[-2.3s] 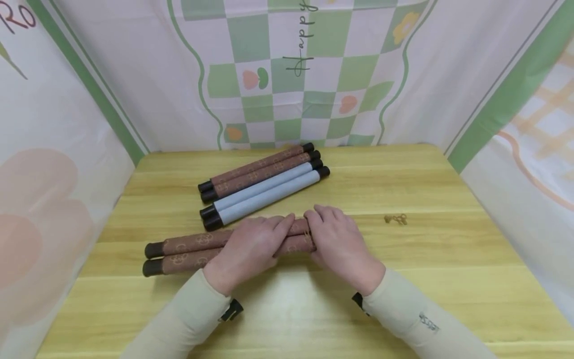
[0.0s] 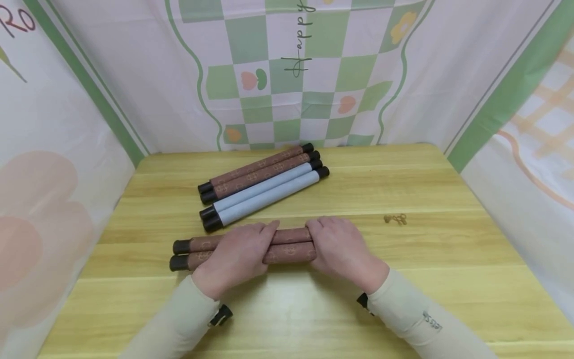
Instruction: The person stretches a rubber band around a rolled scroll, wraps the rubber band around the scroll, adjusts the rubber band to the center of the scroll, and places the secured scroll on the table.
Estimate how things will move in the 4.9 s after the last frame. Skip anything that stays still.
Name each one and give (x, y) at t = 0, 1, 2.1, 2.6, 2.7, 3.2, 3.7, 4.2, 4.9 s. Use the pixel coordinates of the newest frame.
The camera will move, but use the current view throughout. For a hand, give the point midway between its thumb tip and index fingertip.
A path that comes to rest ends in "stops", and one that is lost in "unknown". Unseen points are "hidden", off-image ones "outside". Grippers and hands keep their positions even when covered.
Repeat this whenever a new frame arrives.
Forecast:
brown patterned scroll: (267, 247) (268, 245) (273, 247) (278, 248) (278, 248) (272, 247) (274, 245) (275, 246) (279, 247)
left hand: (284, 241) (273, 243) (281, 244) (285, 246) (284, 245) (281, 246) (273, 246) (274, 247) (277, 247)
right hand: (324, 245) (333, 241) (316, 246) (308, 248) (307, 248) (330, 246) (334, 243) (329, 244) (322, 248)

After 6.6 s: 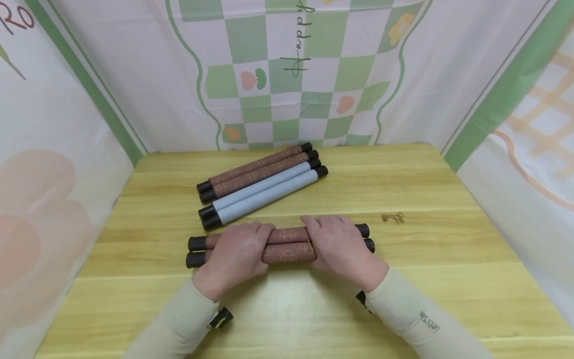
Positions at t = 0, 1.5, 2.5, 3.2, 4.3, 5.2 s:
brown patterned scroll: (281, 245) (291, 245) (290, 237) (294, 239) (296, 241) (293, 238)
right hand: (318, 242) (306, 247) (326, 235) (318, 241) (300, 243) (312, 242)

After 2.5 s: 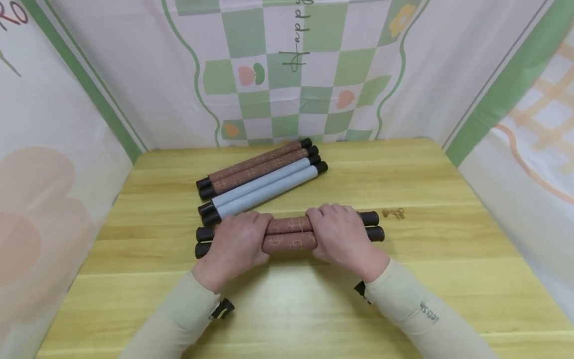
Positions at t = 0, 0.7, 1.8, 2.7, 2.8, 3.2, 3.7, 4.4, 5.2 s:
right hand: (326, 232) (317, 238) (300, 240) (312, 239) (311, 239) (312, 240) (307, 230) (316, 223) (323, 227)

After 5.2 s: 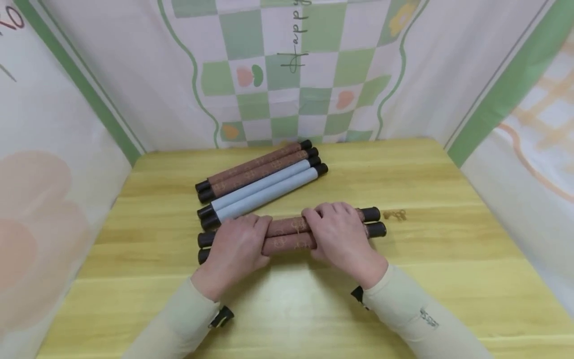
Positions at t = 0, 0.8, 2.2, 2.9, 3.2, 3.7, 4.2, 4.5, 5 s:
brown patterned scroll: (291, 234) (261, 199) (154, 198) (153, 203) stops
tan rubber band: (297, 233) (267, 197) hidden hidden hidden hidden hidden hidden hidden
left hand: (280, 236) (244, 210) (164, 214) (164, 222) (165, 225) (166, 215) (218, 202) (251, 207) (275, 215)
right hand: (322, 231) (320, 204) (334, 212) (333, 214) (334, 216) (343, 216) (380, 209) (390, 218) (394, 217)

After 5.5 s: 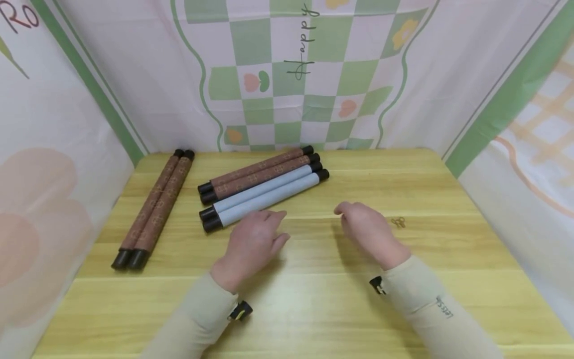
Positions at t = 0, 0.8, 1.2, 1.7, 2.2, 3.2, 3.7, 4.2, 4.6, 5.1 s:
left hand: (298, 224) (312, 227) (307, 228) (300, 218) (305, 215) (306, 218) (301, 218) (295, 211) (293, 216) (291, 212)
right hand: (353, 214) (308, 219) (315, 212) (315, 214) (308, 214) (308, 218) (310, 215) (314, 221) (315, 220) (310, 232)

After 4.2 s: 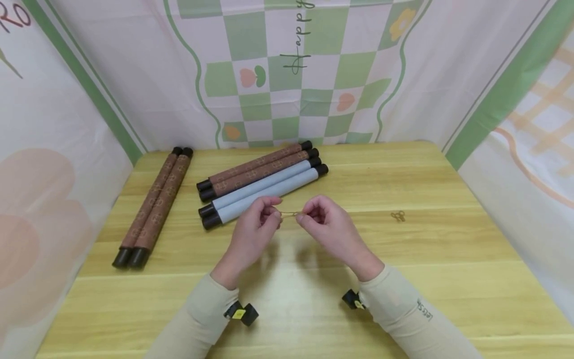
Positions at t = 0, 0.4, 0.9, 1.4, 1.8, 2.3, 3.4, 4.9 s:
tan rubber band: (290, 214) (292, 213) (289, 218) (290, 231) (295, 224) (303, 222) (307, 222) hidden
left hand: (293, 207) (292, 212) (289, 208) (300, 217) (300, 220) (312, 222) (269, 195) (268, 207)
right hand: (312, 216) (313, 215) (309, 228) (299, 227) (316, 217) (313, 207) (315, 213) unknown

